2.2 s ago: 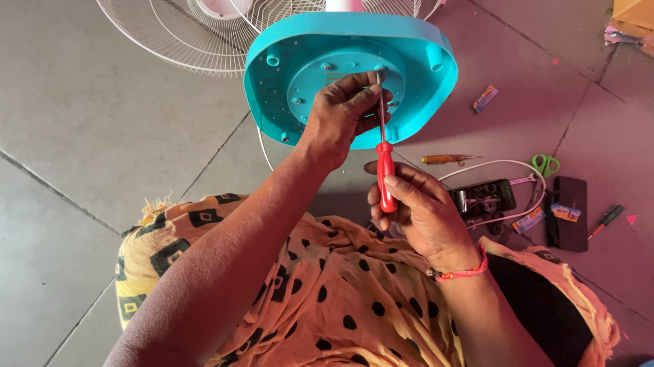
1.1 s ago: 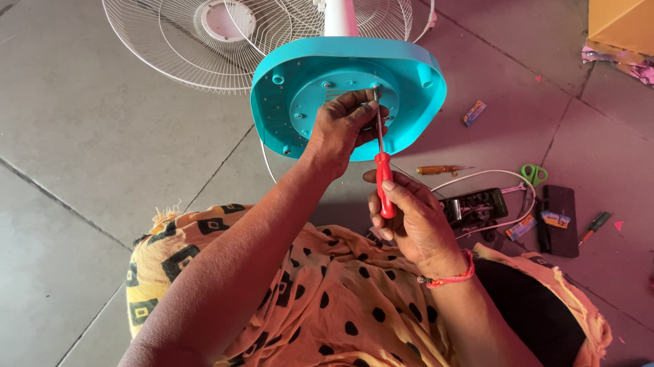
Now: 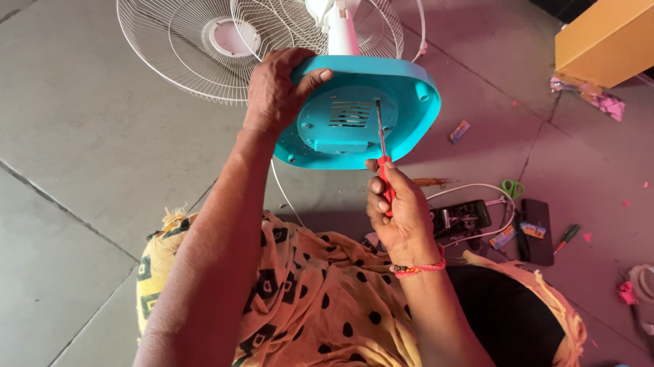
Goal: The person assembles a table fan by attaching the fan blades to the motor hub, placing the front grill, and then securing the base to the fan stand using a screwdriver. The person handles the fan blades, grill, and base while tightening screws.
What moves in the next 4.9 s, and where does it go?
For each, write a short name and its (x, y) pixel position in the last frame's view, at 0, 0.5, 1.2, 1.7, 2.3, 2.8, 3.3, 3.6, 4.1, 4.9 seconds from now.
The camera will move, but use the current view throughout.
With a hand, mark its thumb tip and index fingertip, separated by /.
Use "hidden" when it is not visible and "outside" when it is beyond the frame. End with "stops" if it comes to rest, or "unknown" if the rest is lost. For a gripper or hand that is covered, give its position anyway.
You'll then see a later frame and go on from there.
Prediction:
red-handled screwdriver: (384, 161) (398, 154) (391, 152) (394, 154) (393, 157) (396, 157) (391, 159) (386, 158) (403, 159) (397, 153)
left hand: (334, 75)/(314, 56) (335, 76)/(314, 56) (338, 88)/(314, 61) (359, 101)/(339, 86) (392, 124)/(386, 145) (418, 96)/(395, 69) (416, 90)/(389, 76) stops
right hand: (391, 162)/(372, 166) (392, 161)/(387, 169) (387, 157)/(378, 150) (388, 166)/(386, 145) (400, 175)/(401, 151) (405, 165)/(396, 159) (386, 175)/(399, 147) (384, 165)/(389, 155) (395, 169)/(406, 154) (385, 168)/(399, 144)

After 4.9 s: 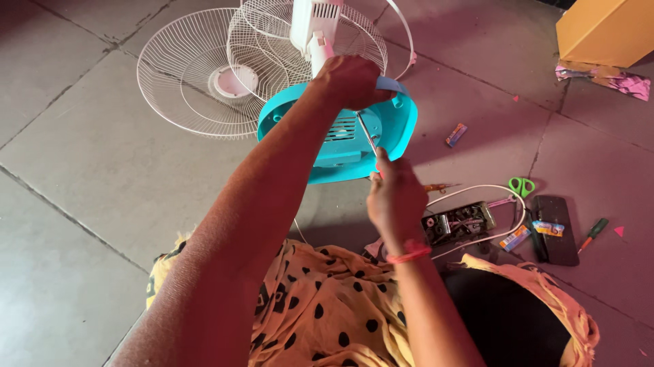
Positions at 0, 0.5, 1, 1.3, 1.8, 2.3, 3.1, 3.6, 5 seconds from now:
red-handled screwdriver: (378, 159) (369, 154) (373, 176) (369, 175) (374, 169) stops
left hand: (393, 99)/(367, 91) (385, 100)/(369, 88) (374, 141)/(359, 139) (364, 146)/(353, 137) (363, 136)/(364, 127) stops
right hand: (369, 174)/(379, 150) (365, 168)/(371, 146) (373, 195)/(378, 170) (368, 188)/(369, 177) (384, 180)/(371, 186) (384, 181)/(372, 187) (383, 180)/(368, 184) stops

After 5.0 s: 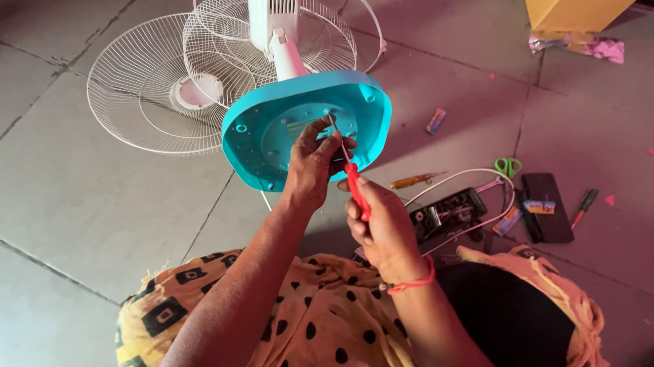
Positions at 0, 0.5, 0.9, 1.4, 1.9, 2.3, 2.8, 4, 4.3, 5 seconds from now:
red-handled screwdriver: (350, 168) (344, 175) (351, 165) (297, 185) (297, 186) (301, 191) stops
table fan with turquoise base: (306, 108) (306, 108) (306, 108) (279, 114) stops
left hand: (335, 136)/(337, 126) (345, 170)/(357, 184) (346, 164)/(363, 172) (300, 189)/(297, 188) (305, 188)/(295, 192) (305, 193)/(300, 197) (305, 188)/(300, 192) (308, 194)/(297, 192) (308, 188)/(302, 191) (316, 191)/(296, 186)
right hand: (364, 184)/(345, 191) (346, 195)/(356, 176) (341, 101)/(349, 51) (329, 100)/(336, 94) (327, 101)/(336, 97) (326, 98)/(337, 98) (327, 99)/(337, 99) (326, 101)/(336, 99) (328, 103)/(335, 98) (327, 104)/(331, 95)

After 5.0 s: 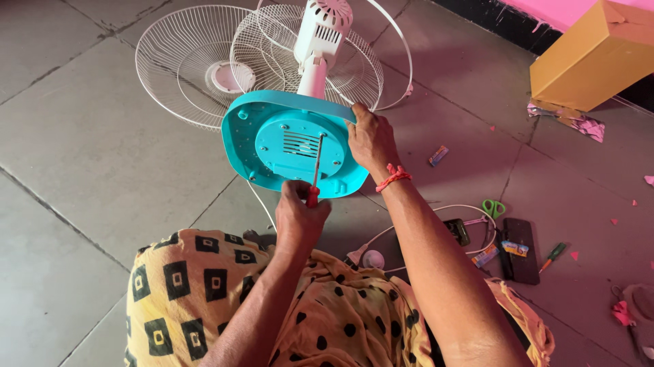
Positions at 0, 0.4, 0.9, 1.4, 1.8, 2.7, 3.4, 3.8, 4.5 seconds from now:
red-handled screwdriver: (314, 189) (316, 183) (310, 187) (318, 185) (271, 179) stops
left hand: (325, 194)/(308, 186) (315, 178)/(319, 187) (324, 191)/(309, 186) (313, 179)/(325, 182) (277, 184)/(281, 178) (275, 181)/(278, 172) (274, 184)/(277, 172) (269, 184)/(268, 167) (274, 181)/(265, 179)

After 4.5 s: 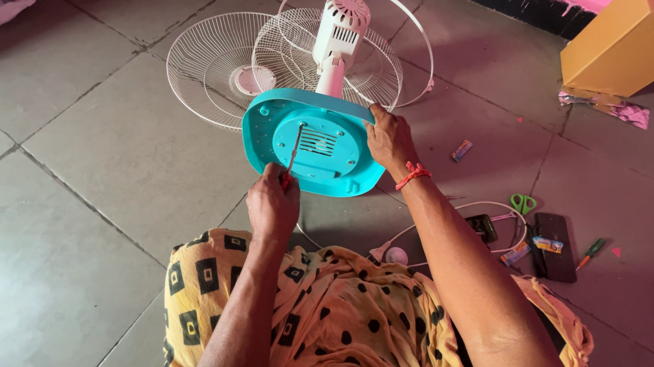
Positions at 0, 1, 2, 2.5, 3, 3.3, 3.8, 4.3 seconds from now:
red-handled screwdriver: (288, 173) (293, 173) (349, 216) (361, 240) (356, 216) (359, 226) (350, 196) (339, 201)
table fan with turquoise base: (319, 116) (322, 117) (342, 121) stops
left hand: (293, 177)/(285, 176) (297, 172)/(297, 177) (352, 201)/(360, 200) (375, 232)/(371, 242) (359, 229)/(358, 215) (364, 238)/(363, 220) (355, 205)/(364, 206) (260, 157)/(276, 148)
right hand: (366, 122)/(373, 118) (365, 119)/(376, 114) (400, 151)/(398, 152) (464, 156)/(452, 168) (402, 212)/(394, 205) (392, 218)/(381, 221) (388, 203)/(405, 176) (359, 223)/(365, 205)

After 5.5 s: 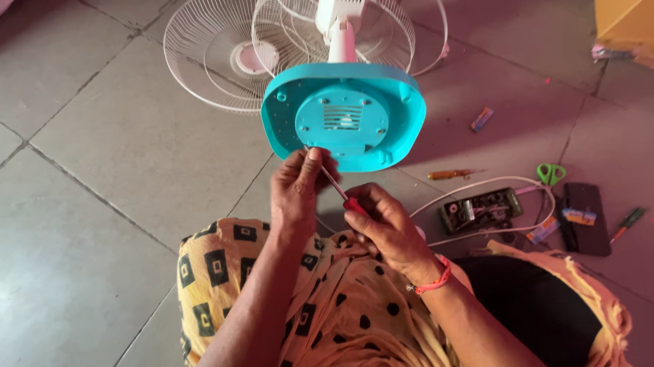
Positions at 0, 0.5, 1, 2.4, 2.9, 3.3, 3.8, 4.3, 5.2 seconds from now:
red-handled screwdriver: (348, 202) (392, 160) (399, 157) (377, 153) (379, 159) (379, 157) (378, 156) (386, 148) (365, 157)
table fan with turquoise base: (343, 97) (337, 92) (349, 94) (347, 90) (348, 90) (347, 93) (348, 92) (346, 93) (356, 93)
left hand: (303, 148)/(314, 148) (283, 111)/(275, 94) (285, 114)/(284, 107) (395, 92)/(392, 72) (390, 84)/(389, 73) (388, 85)/(390, 72) (385, 82)/(391, 73) (387, 82)/(388, 74) (373, 89)/(372, 73)
right hand: (352, 210)/(349, 205) (396, 170)/(400, 158) (400, 164)/(403, 155) (380, 159)/(372, 156) (378, 166)/(372, 162) (378, 162)/(373, 154) (375, 161)/(372, 149) (383, 170)/(387, 143) (361, 168)/(366, 146)

